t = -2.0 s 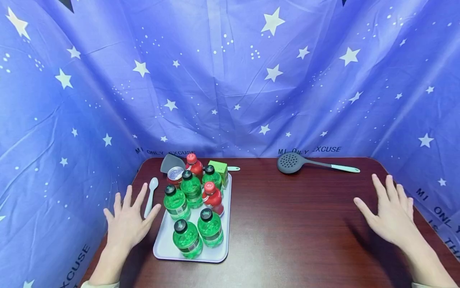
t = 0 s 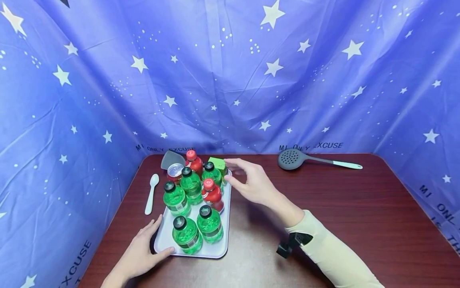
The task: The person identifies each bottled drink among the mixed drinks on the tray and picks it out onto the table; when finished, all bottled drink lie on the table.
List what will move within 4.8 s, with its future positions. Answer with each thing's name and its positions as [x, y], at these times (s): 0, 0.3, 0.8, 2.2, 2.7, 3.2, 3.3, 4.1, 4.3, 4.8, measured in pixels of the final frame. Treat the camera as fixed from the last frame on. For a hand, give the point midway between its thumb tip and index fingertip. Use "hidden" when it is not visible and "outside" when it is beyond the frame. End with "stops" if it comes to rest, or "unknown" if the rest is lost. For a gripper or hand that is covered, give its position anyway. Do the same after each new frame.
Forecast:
small red bottle: [212, 196] [212, 196] [212, 197] [246, 178] [274, 165] [286, 166] [287, 167] stops
right hand: [227, 170] [217, 173] [208, 184] [249, 162] [279, 151] [293, 151] [294, 152] stops

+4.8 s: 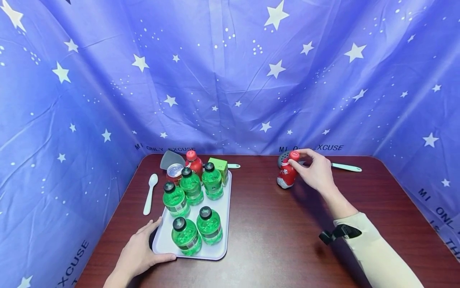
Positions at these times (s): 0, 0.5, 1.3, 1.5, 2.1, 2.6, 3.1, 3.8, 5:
green bottle with black cap: [212, 181] [212, 181] [212, 181] [212, 181] [212, 181] [212, 181] [214, 182] [213, 186] [232, 177]
right hand: [295, 156] [288, 145] [240, 142] [230, 148] [213, 164] [210, 168] [209, 172] [209, 181] [227, 169]

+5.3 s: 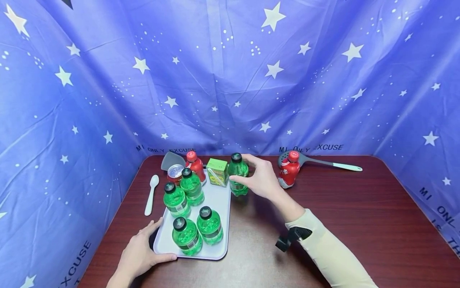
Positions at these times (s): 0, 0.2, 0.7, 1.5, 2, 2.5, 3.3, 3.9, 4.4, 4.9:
green bottle with black cap: [239, 175] [245, 176] [269, 177] [307, 176] [319, 172] [319, 170] [313, 170] stops
right hand: [235, 169] [243, 169] [269, 169] [311, 168] [325, 163] [325, 161] [320, 161] [321, 162] [327, 143] [304, 143]

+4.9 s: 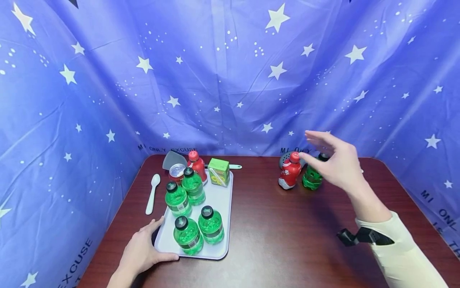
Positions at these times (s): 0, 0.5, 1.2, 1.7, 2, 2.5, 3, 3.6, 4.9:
green bottle with black cap: [211, 225] [211, 225] [211, 225] [211, 225] [211, 225] [211, 226] [217, 213] [241, 194] [313, 189]
right hand: [307, 144] [269, 177] [234, 203] [220, 215] [212, 219] [209, 225] [216, 210] [242, 190] [317, 183]

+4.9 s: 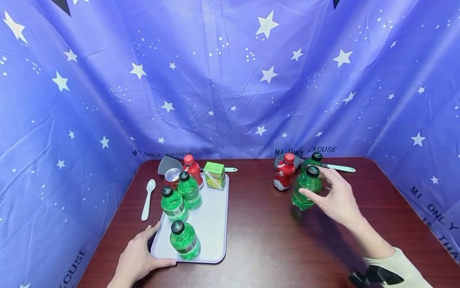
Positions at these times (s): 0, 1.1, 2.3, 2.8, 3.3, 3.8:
green bottle with black cap: [307, 189] [337, 178] [336, 172] stops
right hand: [310, 182] [344, 172] [343, 166] [344, 166] [345, 158] [338, 140]

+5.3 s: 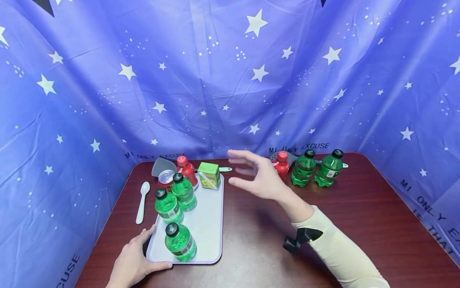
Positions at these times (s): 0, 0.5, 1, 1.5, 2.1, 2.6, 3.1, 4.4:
green bottle with black cap: [180, 242] [180, 242] [180, 242] [180, 242] [179, 241] [182, 236] [214, 210] [304, 198]
right hand: [233, 167] [202, 197] [184, 219] [176, 232] [173, 245] [177, 238] [210, 210] [305, 192]

